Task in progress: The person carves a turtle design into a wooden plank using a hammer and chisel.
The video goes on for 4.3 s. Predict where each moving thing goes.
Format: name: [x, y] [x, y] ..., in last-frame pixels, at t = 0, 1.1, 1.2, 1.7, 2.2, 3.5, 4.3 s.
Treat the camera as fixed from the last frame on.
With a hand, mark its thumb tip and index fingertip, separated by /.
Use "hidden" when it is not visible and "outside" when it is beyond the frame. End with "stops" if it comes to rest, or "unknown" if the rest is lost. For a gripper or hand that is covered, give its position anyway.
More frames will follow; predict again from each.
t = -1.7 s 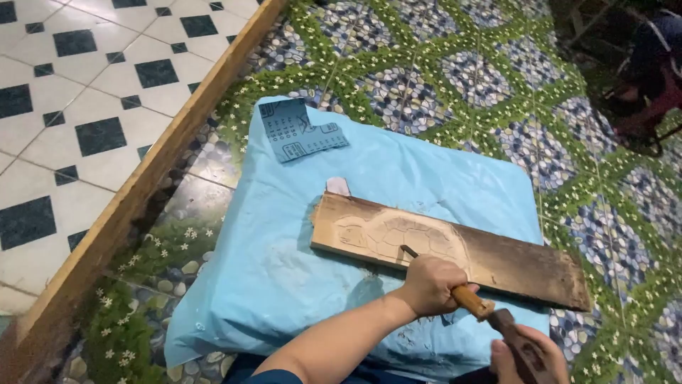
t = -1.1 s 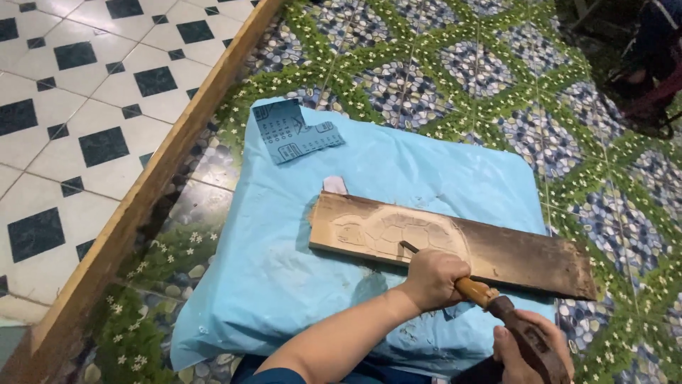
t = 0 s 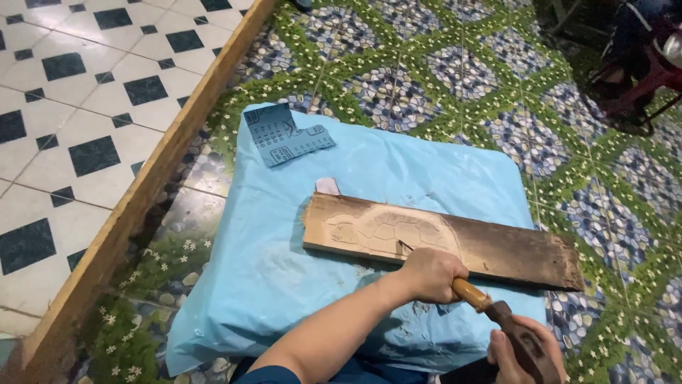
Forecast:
wood-handled chisel: [448, 278] [449, 282] [448, 282] [447, 279] [458, 281] [461, 274] [470, 261]
claw hammer: [524, 345] [522, 348] [522, 349] [525, 352] [541, 350] [540, 327] [559, 326]
left hand: [458, 292]/[451, 287] [463, 308]/[448, 297] [461, 312]/[448, 299] [473, 294]/[449, 289] [481, 292]/[462, 286] [483, 286]/[466, 277] [490, 275]/[493, 261]
right hand: [499, 337]/[519, 325] [495, 342]/[511, 327] [492, 344]/[510, 330] [502, 344]/[523, 330] [508, 337]/[527, 322] [507, 320]/[525, 300] [529, 319]/[550, 299]

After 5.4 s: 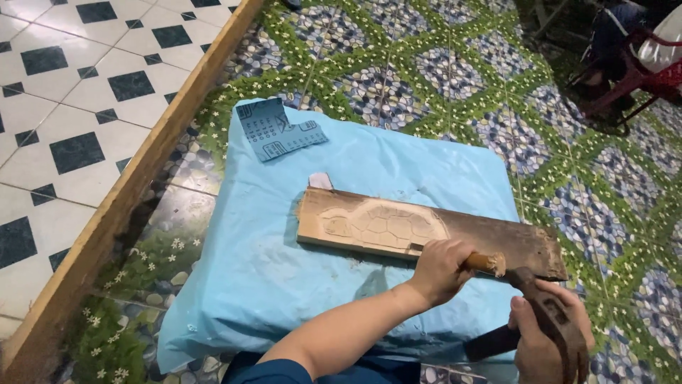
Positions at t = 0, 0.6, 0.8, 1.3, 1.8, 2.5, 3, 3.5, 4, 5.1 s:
wood-handled chisel: [459, 257] [448, 253] [444, 244] [444, 250] [443, 258] [424, 242] [421, 244] [423, 251] [423, 251] [405, 234]
claw hammer: [547, 310] [536, 305] [526, 296] [528, 290] [529, 307] [509, 279] [523, 283] [513, 287] [509, 282] [496, 270]
left hand: [475, 269]/[471, 262] [463, 261]/[465, 249] [461, 256]/[459, 248] [459, 262]/[456, 254] [461, 266]/[454, 261] [443, 251]/[440, 247] [444, 247]/[436, 246] [439, 253]/[435, 254] [444, 257]/[439, 256] [423, 239]/[421, 239]
right hand: [517, 302]/[540, 287] [505, 299]/[523, 279] [495, 290]/[514, 270] [504, 287]/[523, 270] [500, 301]/[519, 280] [479, 280]/[497, 254] [490, 277]/[507, 255] [474, 283]/[490, 259] [481, 286]/[500, 265] [475, 274]/[496, 251]

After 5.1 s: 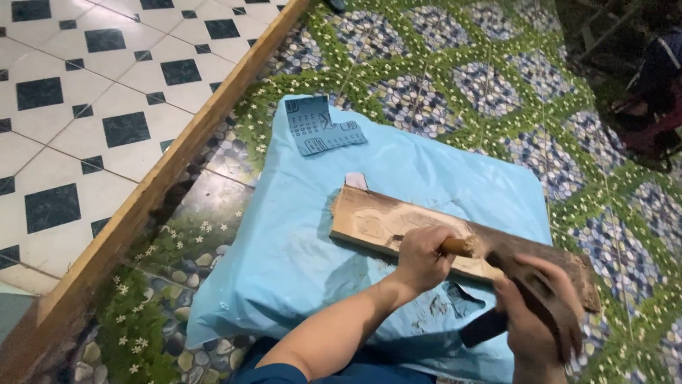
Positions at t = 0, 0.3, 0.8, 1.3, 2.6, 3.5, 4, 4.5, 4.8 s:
wood-handled chisel: [437, 243] [435, 257] [438, 262] [435, 225] [427, 221] [401, 203] [418, 211] [414, 211] [402, 205]
claw hammer: [532, 288] [539, 302] [524, 302] [533, 289] [522, 225] [504, 170] [503, 187] [526, 192] [515, 185]
left hand: [455, 250]/[453, 249] [458, 256]/[450, 257] [455, 262]/[450, 265] [456, 230]/[457, 215] [447, 227]/[444, 217] [412, 186]/[417, 212] [423, 194]/[423, 226] [412, 194]/[425, 206] [405, 196]/[415, 199]
right hand: [509, 289]/[532, 269] [510, 288]/[525, 270] [492, 295]/[505, 275] [510, 288]/[515, 262] [499, 239]/[500, 215] [453, 175]/[450, 160] [456, 194]/[454, 184] [485, 183]/[480, 174] [471, 177]/[467, 167]

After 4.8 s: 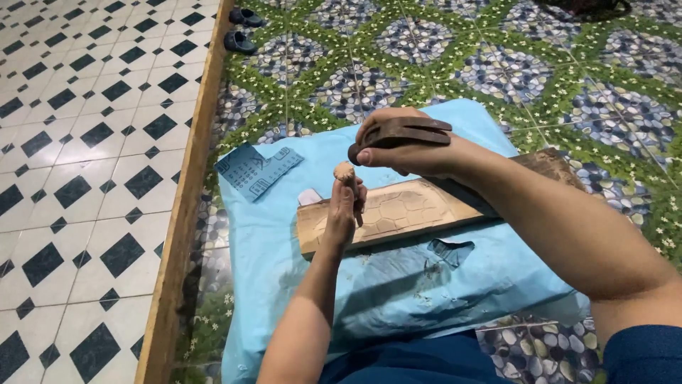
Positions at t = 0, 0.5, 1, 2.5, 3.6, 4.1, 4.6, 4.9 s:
wood-handled chisel: [350, 193] [361, 194] [358, 196] [366, 186] [377, 179] [378, 185] [376, 182] [370, 178]
claw hammer: [399, 134] [381, 151] [392, 146] [403, 145] [423, 135] [415, 140] [416, 141] [430, 130]
left hand: [346, 186]/[360, 181] [377, 202]/[372, 197] [377, 193]/[362, 192] [380, 188]/[377, 185] [393, 184]/[383, 178] [398, 187]/[382, 181] [394, 182]/[380, 176] [392, 176]/[375, 170]
right hand: [351, 154]/[355, 142] [347, 172]/[352, 161] [352, 161]/[357, 149] [365, 159]/[370, 150] [379, 150]/[383, 141] [378, 155]/[382, 143] [375, 155]/[381, 148] [383, 149]/[389, 137]

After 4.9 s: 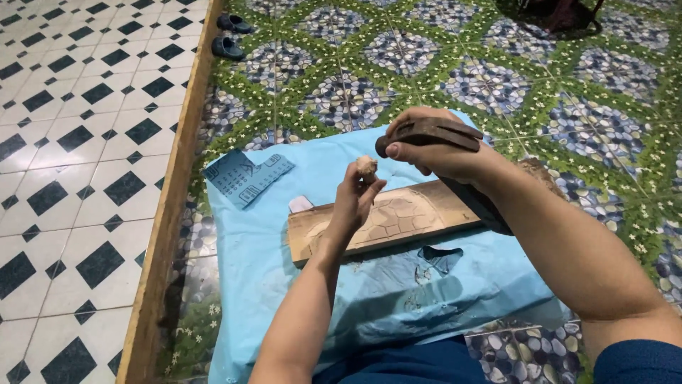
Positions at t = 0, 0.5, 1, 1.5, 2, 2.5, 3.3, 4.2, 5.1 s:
wood-handled chisel: [365, 181] [367, 184] [371, 186] [362, 192] [362, 183] [370, 184] [374, 170] stops
claw hammer: [427, 134] [421, 142] [415, 135] [417, 144] [418, 144] [411, 140] [417, 105] [425, 111] [411, 102]
left hand: [387, 180]/[371, 174] [387, 186]/[373, 180] [389, 191]/[375, 184] [374, 187]/[363, 181] [380, 185]/[366, 182] [389, 183]/[374, 176] [389, 169]/[380, 161] [390, 174]/[378, 168] [390, 178]/[385, 160]
right hand: [381, 151]/[386, 140] [379, 156]/[384, 145] [370, 164]/[377, 155] [372, 156]/[379, 142] [374, 160]/[381, 144] [378, 152]/[382, 145] [377, 115]/[386, 111] [385, 127]/[400, 122] [379, 127]/[398, 141]

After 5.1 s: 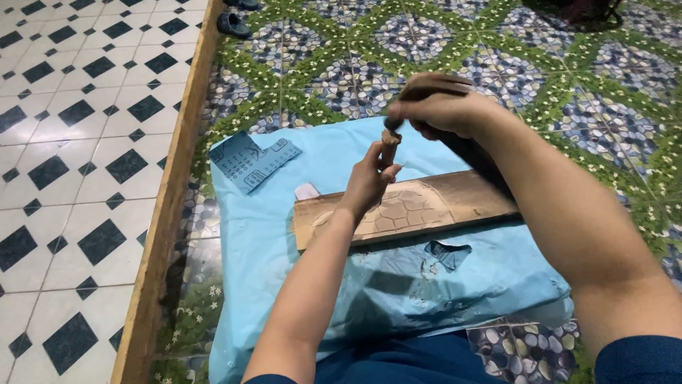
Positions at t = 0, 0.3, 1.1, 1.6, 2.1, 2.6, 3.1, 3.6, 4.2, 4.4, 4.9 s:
wood-handled chisel: [387, 160] [386, 163] [374, 166] [378, 178] [373, 179] [372, 179] [370, 180] [380, 168] [377, 163] [375, 159] [375, 172]
claw hammer: [429, 92] [428, 100] [460, 124] [426, 113] [404, 130] [400, 136] [396, 134] [410, 119] [459, 139] [449, 124] [400, 123]
left hand: [400, 170]/[396, 151] [396, 173]/[393, 151] [385, 169]/[386, 160] [394, 183]/[384, 171] [389, 181]/[380, 174] [388, 184]/[375, 170] [388, 176]/[378, 177] [392, 171]/[387, 162] [386, 168]/[386, 152] [379, 169]/[377, 151] [387, 175]/[380, 168]
right hand: [394, 117]/[413, 133] [396, 127]/[404, 124] [420, 138]/[424, 129] [376, 135]/[384, 124] [358, 153]/[371, 136] [360, 164]/[377, 153] [351, 156]/[362, 139] [370, 143]/[391, 133] [418, 157]/[418, 144] [407, 154]/[406, 140] [364, 153]/[366, 133]

